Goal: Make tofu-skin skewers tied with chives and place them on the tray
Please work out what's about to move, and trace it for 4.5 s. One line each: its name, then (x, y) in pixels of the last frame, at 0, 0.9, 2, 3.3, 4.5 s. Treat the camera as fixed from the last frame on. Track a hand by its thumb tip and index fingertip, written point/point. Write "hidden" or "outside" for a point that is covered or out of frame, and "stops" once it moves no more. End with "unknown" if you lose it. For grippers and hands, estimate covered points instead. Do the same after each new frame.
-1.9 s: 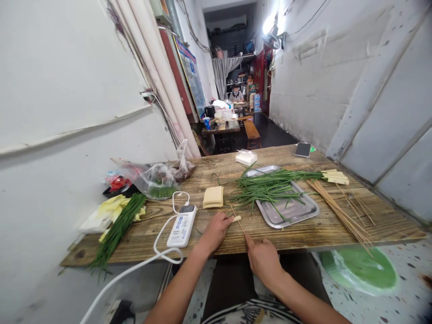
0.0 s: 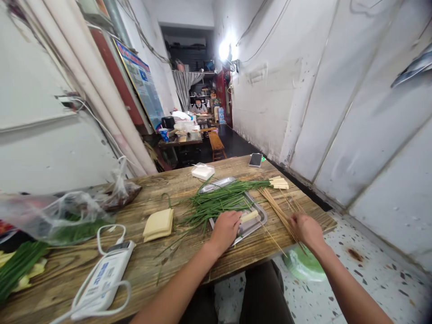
small bunch of chives: hidden (219, 206) (218, 208) (210, 211) (155, 240)
left hand: (240, 220)/(244, 215) (222, 210)/(224, 210) (230, 203)/(230, 207) (230, 203)/(231, 200) (138, 263)/(149, 252)

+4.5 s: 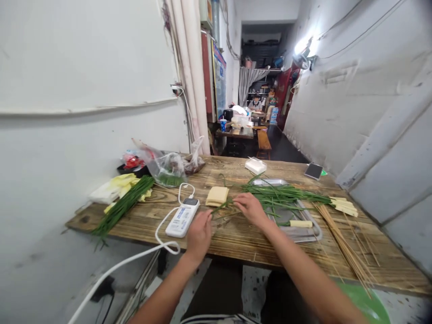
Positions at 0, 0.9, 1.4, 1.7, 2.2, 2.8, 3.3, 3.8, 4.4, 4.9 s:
small bunch of chives: (220, 208) (207, 202) (199, 199) (196, 205) (222, 216) (233, 216) (240, 219) (240, 217) (248, 215) (246, 214)
tofu-skin sheet: (217, 193) (217, 192) (241, 187) (241, 197) (229, 222) (234, 228) stops
right hand: (236, 203)/(233, 202) (221, 195)/(220, 198) (244, 179)/(242, 184) (245, 205)/(242, 206) (237, 228)/(235, 228) (250, 216)/(247, 215) (248, 219)/(245, 222) (239, 225)/(239, 229) (248, 217)/(253, 221) (247, 209)/(246, 212)

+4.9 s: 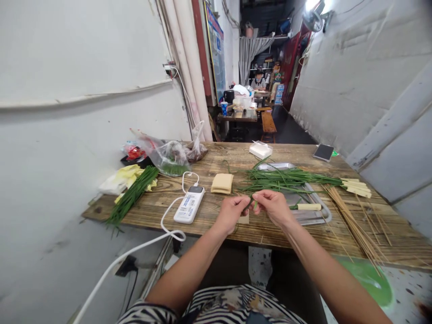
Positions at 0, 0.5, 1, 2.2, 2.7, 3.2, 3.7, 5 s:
small bunch of chives: (252, 200) (243, 209) (238, 221) (248, 204) (229, 205) (235, 204) (240, 214) (240, 217)
tofu-skin sheet: (244, 217) (244, 217) (244, 217) (244, 217) (244, 217) (244, 217) (244, 217) (236, 207)
left hand: (254, 198)/(252, 208) (251, 203)/(247, 208) (255, 210)/(253, 216) (250, 201)/(255, 202) (238, 198)/(236, 208) (239, 207)/(234, 215) (237, 216)/(241, 216) (238, 219)/(239, 219)
right hand: (253, 195)/(253, 198) (254, 199)/(251, 198) (255, 210)/(255, 213) (248, 206)/(242, 205) (246, 204)/(239, 198) (236, 208)/(235, 211) (245, 216)/(241, 217) (243, 219)/(247, 223)

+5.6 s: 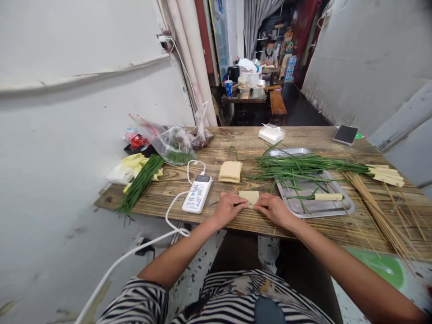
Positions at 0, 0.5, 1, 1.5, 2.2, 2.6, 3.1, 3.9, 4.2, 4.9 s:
small bunch of chives: (250, 207) (251, 206) (252, 206) (254, 205) (251, 206) hidden hidden (219, 203) stops

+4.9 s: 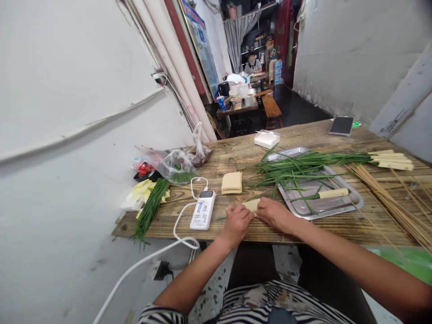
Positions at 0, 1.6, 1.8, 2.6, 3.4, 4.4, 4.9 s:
left hand: (252, 217)/(253, 218) (249, 216)/(252, 215) (249, 214)/(251, 215) (246, 216)/(248, 217) (246, 218)/(249, 209) (244, 212)/(249, 205) (243, 207)/(249, 205)
right hand: (254, 213)/(260, 220) (256, 211)/(263, 218) (256, 210)/(262, 217) (256, 211)/(258, 213) (255, 210)/(256, 210) (252, 214)/(245, 206) (259, 198)/(256, 199)

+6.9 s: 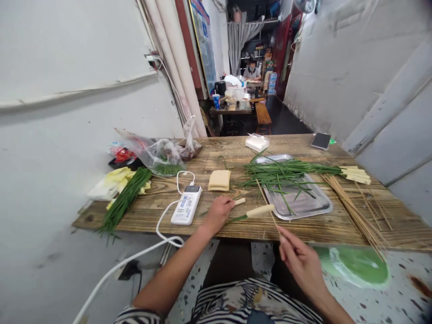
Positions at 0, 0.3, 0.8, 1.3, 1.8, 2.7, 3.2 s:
tofu-skin roll with chives: (260, 211) (257, 217) (260, 219) (246, 230) stops
bamboo skewer: (270, 212) (266, 219) (269, 220) (252, 221) stops
right hand: (281, 240)/(275, 226) (274, 243)/(268, 232) (276, 237)/(274, 219) (264, 248)/(257, 230) (263, 248)/(256, 230) stops

